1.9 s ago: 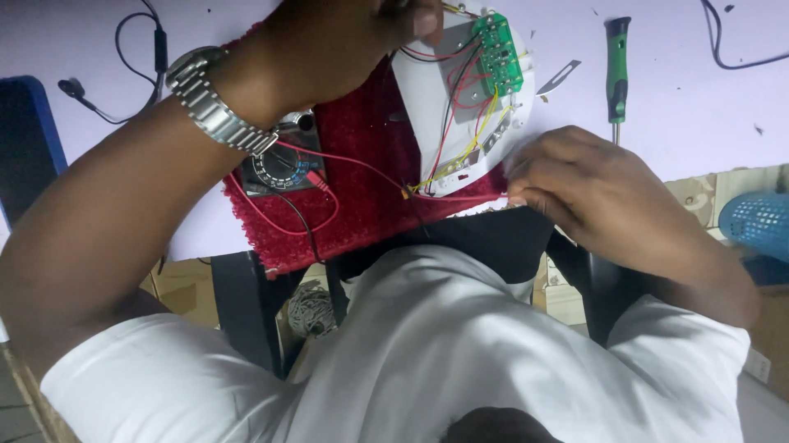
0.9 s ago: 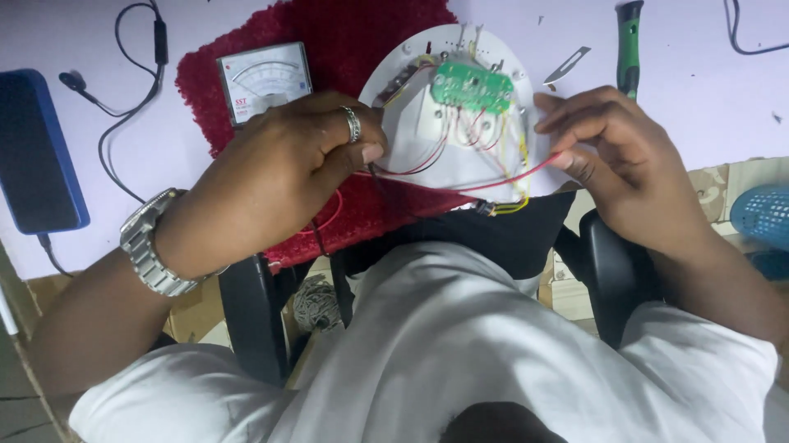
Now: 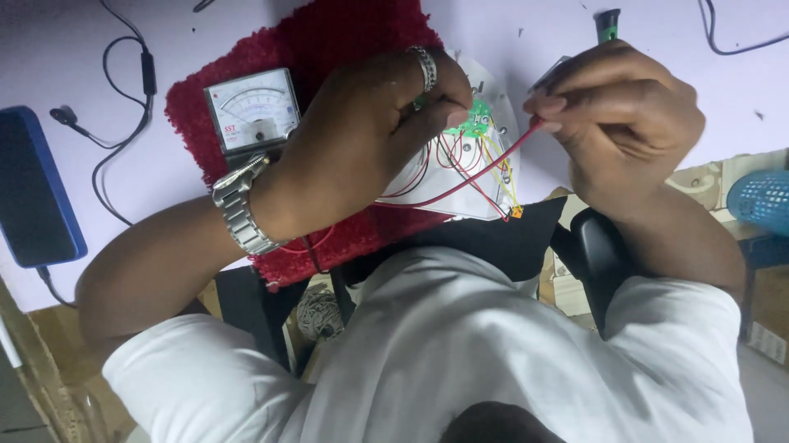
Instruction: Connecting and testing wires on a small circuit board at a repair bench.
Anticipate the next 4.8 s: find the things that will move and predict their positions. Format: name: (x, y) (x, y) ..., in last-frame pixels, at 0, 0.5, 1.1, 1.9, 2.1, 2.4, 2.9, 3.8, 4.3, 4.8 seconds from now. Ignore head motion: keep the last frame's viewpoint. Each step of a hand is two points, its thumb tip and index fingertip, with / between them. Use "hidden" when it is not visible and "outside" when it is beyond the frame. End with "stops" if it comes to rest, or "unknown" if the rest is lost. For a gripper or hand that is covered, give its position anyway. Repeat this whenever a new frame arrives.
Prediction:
red multimeter test lead: (462, 187) (463, 187) (463, 173) (462, 169) (465, 171) (466, 168) (467, 170) (462, 171) (460, 177) (466, 185)
black multimeter test lead: (314, 256) (314, 266) (318, 271) (323, 279) stops
left hand: (460, 104)/(460, 117) (467, 116)/(466, 125) (476, 114)/(478, 119) (490, 120)/(497, 116) (491, 118)/(487, 120) (493, 120)/(493, 122) (492, 117)/(489, 123) (490, 116)/(485, 120) (487, 117)/(486, 124) (487, 118)/(482, 127)
right hand: (556, 103)/(546, 116) (536, 123)/(549, 127) (517, 114)/(534, 107) (515, 110)/(530, 104) (513, 108)/(527, 104) (510, 106)/(523, 103) (515, 111)/(523, 113) (510, 114)/(519, 116) (511, 118)/(506, 122) (503, 123)/(504, 121)

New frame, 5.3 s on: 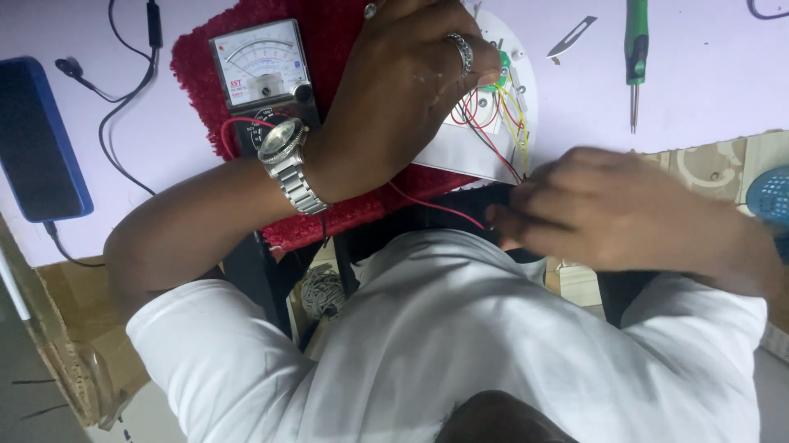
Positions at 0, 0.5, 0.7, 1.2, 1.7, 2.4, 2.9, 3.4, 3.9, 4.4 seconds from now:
red multimeter test lead: (432, 206) (423, 214) (431, 215) (465, 204) (531, 126) (496, 139) stops
black multimeter test lead: (323, 229) (322, 229) (320, 228) (309, 198) (300, 175) (309, 209) (314, 198) stops
left hand: (500, 61)/(486, 75) (493, 58)/(480, 75) (494, 58)/(484, 75) (484, 74)/(484, 71) (495, 95)/(489, 115) (485, 96)/(485, 83) (494, 86)/(503, 66) (500, 74)/(498, 66) stops
right hand: (511, 238)/(504, 217) (493, 242)/(476, 243) (533, 258)/(531, 262) (602, 237)/(550, 219) (582, 47)/(589, 60) (545, 59)/(563, 48) (540, 65)/(552, 54) (540, 68)/(547, 58) (535, 67)/(541, 57) (535, 69)/(539, 58)

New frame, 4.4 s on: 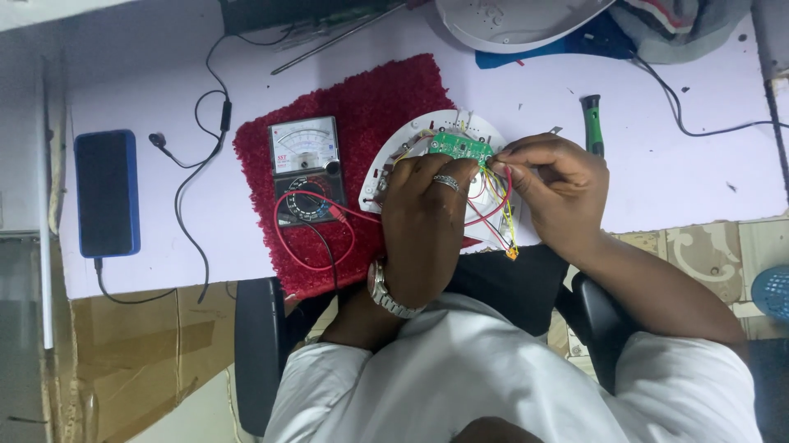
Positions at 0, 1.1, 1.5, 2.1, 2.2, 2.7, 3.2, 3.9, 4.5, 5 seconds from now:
red multimeter test lead: (481, 217) (481, 217) (481, 217) (481, 218) (482, 218) (483, 218) (484, 220) (406, 226) (395, 243) (387, 240)
black multimeter test lead: (330, 251) (331, 251) (331, 250) (331, 250) (332, 251) (332, 252) (332, 255) (367, 259) (334, 265) (336, 269)
left hand: (473, 168)/(474, 158) (477, 168)/(474, 162) (480, 167)/(473, 164) (476, 171)/(475, 156) (476, 169)/(476, 159) (480, 174)/(478, 158) (478, 175)/(478, 161) (452, 269)/(461, 268) (496, 274)/(512, 264) (499, 282)/(508, 268)
right hand: (505, 164)/(508, 157) (504, 156)/(504, 153) (504, 156)/(502, 152) (502, 161)/(502, 157) (504, 159)/(504, 157) (503, 160)/(505, 157) (504, 158)/(506, 158) (525, 311)/(516, 288) (500, 301)/(509, 253) (493, 307)/(497, 267)

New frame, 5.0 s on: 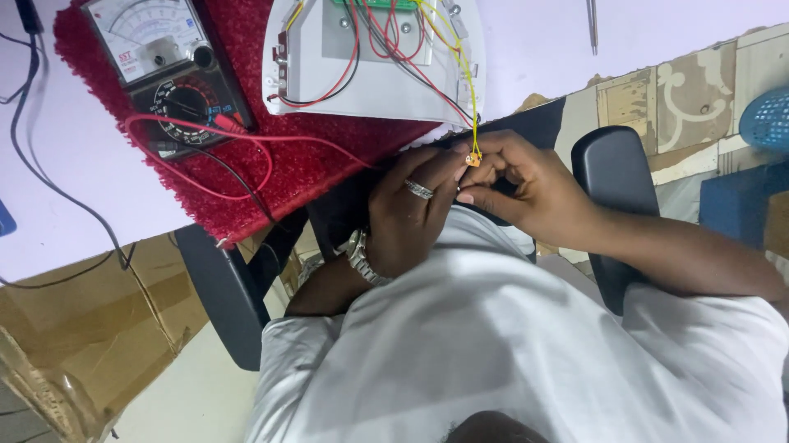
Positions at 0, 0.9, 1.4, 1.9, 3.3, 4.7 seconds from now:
white plastic housing with green circuit board: (372, 52) (365, 56) (359, 62) stops
red multimeter test lead: (308, 139) (267, 110) (284, 119) (290, 129) (279, 116) (272, 113)
black multimeter test lead: (253, 191) (239, 175) (237, 174) (233, 181) stops
left hand: (464, 166)/(473, 147) (380, 151)/(347, 125) (332, 171)/(341, 139) (350, 173)/(344, 156) (348, 162)/(353, 149) (337, 162)/(352, 147)
right hand: (463, 198)/(462, 148) (406, 193)/(394, 190) (386, 208)/(394, 209) (399, 217)/(407, 228) (397, 183)/(395, 187) (391, 176)/(396, 183)

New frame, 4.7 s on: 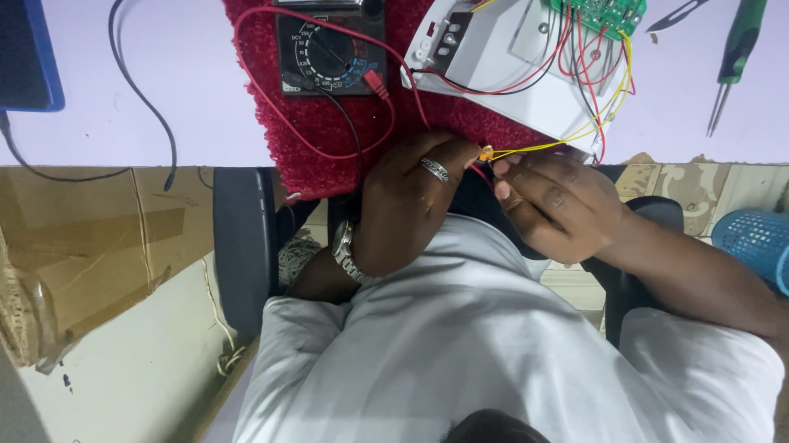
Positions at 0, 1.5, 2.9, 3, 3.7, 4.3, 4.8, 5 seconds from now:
red multimeter test lead: (413, 86) (425, 107) (403, 107) (401, 108) (397, 99) stops
black multimeter test lead: (357, 141) (355, 148) (360, 138) (361, 139) (355, 148) (373, 158) stops
left hand: (461, 155)/(481, 145) (511, 261)/(503, 229) (456, 210)/(471, 180) (467, 199)/(484, 181) (473, 150)/(475, 146) (477, 159)/(472, 133) (471, 163)/(477, 142) (467, 164)/(487, 148)
right hand: (505, 186)/(510, 194) (509, 241)/(510, 244) (505, 233)/(492, 232) (512, 222)/(499, 216) (545, 209)/(528, 200) (532, 212)/(519, 207) (515, 203)/(511, 201) (510, 201)/(507, 203)

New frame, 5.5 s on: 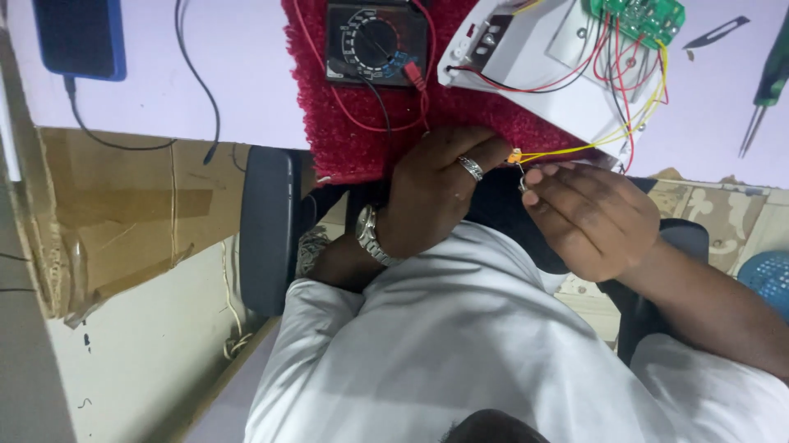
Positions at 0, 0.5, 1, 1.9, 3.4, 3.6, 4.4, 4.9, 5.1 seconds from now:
white plastic housing with green circuit board: (565, 68) (565, 68) (565, 68) (619, 48) (626, 32) (620, 39) stops
red multimeter test lead: (425, 98) (426, 90) (437, 66) outside outside outside outside outside outside
black multimeter test lead: (386, 117) (390, 124) (452, 120) (714, 88) outside (741, 53) (705, 75) (700, 83) (700, 83)
left hand: (477, 154)/(511, 149) (473, 153)/(512, 147) (486, 157)/(508, 154) (677, 4)/(651, 23) (641, 24)/(635, 37) outside outside (656, 2)/(645, 6) outside/(649, 6)
right hand: (528, 187)/(537, 202) (527, 185)/(535, 197) (597, 242)/(590, 238) (731, 11)/(751, 12) (759, 7)/(784, 11) (718, 8)/(730, 10) (694, 15)/(710, 12) stops

